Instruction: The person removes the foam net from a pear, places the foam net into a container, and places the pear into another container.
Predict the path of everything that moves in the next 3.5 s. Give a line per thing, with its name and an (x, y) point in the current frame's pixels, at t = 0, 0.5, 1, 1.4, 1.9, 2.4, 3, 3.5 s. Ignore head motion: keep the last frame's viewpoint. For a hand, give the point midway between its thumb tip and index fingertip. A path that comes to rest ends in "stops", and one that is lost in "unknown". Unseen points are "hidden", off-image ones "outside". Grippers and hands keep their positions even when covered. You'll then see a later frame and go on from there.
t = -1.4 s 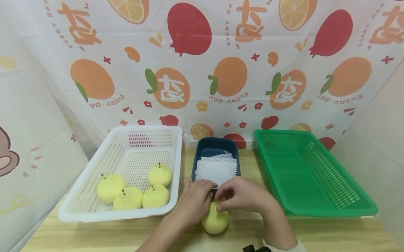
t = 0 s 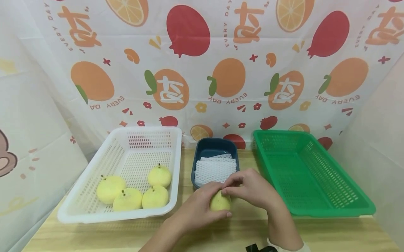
yellow pear: (220, 203) (215, 195) (207, 186) (205, 184) (196, 182) (143, 164) (139, 177) hidden
left hand: (221, 201) (213, 185) (201, 173) (198, 170) (193, 176) (141, 162) (132, 172) unknown
right hand: (210, 193) (209, 181) (205, 182) (192, 184) (182, 184) (162, 213) (157, 224) unknown

